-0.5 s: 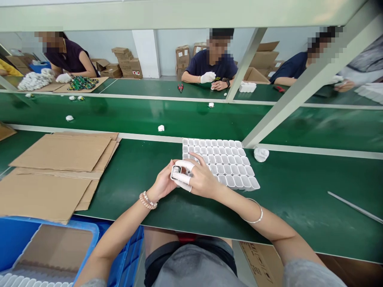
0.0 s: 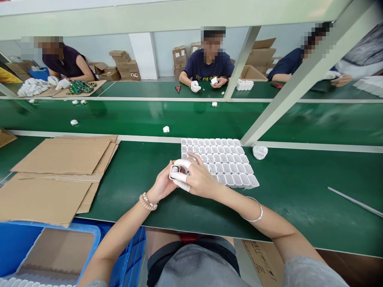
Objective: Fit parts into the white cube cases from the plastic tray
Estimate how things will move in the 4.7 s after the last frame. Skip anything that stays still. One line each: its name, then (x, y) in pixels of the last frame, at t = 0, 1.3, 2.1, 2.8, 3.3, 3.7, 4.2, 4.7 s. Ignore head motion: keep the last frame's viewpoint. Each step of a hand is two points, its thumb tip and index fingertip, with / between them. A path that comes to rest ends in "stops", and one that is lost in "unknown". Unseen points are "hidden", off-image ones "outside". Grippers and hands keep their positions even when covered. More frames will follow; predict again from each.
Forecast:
white cube case: (175, 172) (193, 150) (298, 131) stops
white-capped circuit board part: (166, 129) (166, 129) (194, 130) (180, 171) stops
left hand: (174, 161)/(180, 165) (166, 155)/(169, 155) (178, 173)/(177, 167) (173, 170)/(173, 162) (176, 170)/(174, 160) (174, 170)/(176, 160) (175, 170)/(177, 161) (179, 173)/(178, 162)
right hand: (176, 178)/(172, 176) (191, 150)/(189, 149) (196, 135)/(193, 129) (182, 179)/(178, 163) (182, 179)/(177, 162) (183, 176)/(178, 161) (183, 177)/(179, 162) (177, 182)/(176, 171)

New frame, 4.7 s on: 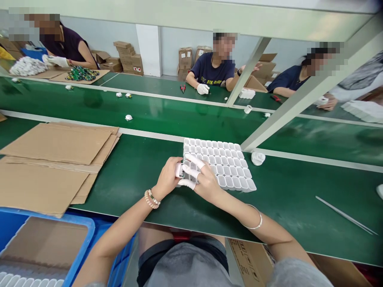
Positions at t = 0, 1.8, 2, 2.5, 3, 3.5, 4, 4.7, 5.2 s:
white cube case: (180, 171) (221, 134) stops
white cube case: hidden (174, 173) (171, 167) (167, 152) (163, 150) (164, 151) (217, 173) (217, 177) (217, 186)
white-capped circuit board part: (129, 117) (150, 118) (165, 119) (261, 160) (257, 162) (252, 164) (259, 176) (249, 188) (245, 192)
left hand: (182, 171)/(182, 160) (173, 182)/(173, 173) (173, 173)/(170, 167) (171, 155)/(162, 147) (167, 152)/(158, 142) (170, 153)/(158, 142) (208, 173)/(210, 161) (211, 183)/(212, 170) (210, 177)/(213, 181)
right hand: (181, 180)/(181, 168) (145, 114)/(147, 111) (168, 126)/(166, 121) (247, 164)/(248, 152) (247, 165)/(249, 152) (243, 166)/(246, 154) (242, 177)/(247, 165) (233, 189)/(243, 179) (229, 194)/(238, 183)

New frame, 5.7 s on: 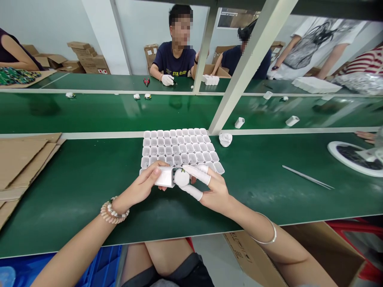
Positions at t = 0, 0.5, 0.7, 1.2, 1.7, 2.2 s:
white-capped circuit board part: (181, 178) (181, 177) (181, 177) (180, 178) (178, 180) (176, 184)
right hand: (185, 184)/(184, 166) (184, 183)/(185, 166) (184, 183)/(188, 174) (185, 184)/(186, 176) (186, 188)/(181, 178) (172, 197)/(174, 189)

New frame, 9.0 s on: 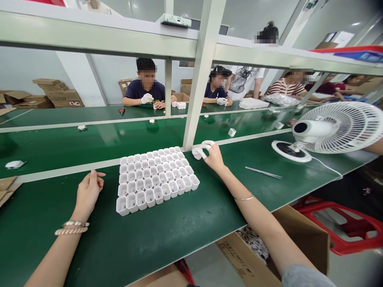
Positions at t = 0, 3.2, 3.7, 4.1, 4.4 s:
left hand: (95, 170)/(104, 176) (98, 169)/(106, 177) (98, 170)/(106, 177) (113, 176)/(114, 174) (117, 175)/(121, 163)
right hand: (200, 150)/(199, 148) (200, 157)/(200, 149) (201, 155)/(203, 153) (203, 155)/(202, 153) (204, 154)/(207, 147)

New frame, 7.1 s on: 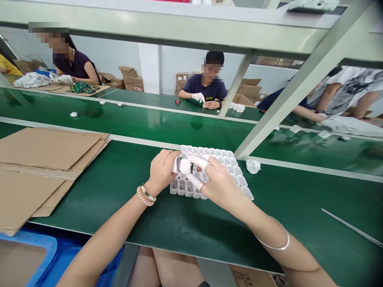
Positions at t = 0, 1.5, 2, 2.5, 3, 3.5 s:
white cube case: (178, 165) (180, 167) (176, 163) (179, 166) (182, 166) (203, 133)
left hand: (178, 160)/(180, 153) (181, 162)/(184, 156) (181, 161)/(180, 154) (182, 165)/(183, 157) (185, 168)/(177, 142) (172, 157)/(173, 148)
right hand: (191, 172)/(182, 155) (192, 170)/(187, 165) (188, 169)/(182, 160) (183, 181)/(178, 170) (182, 173)/(185, 164) (202, 137)/(203, 133)

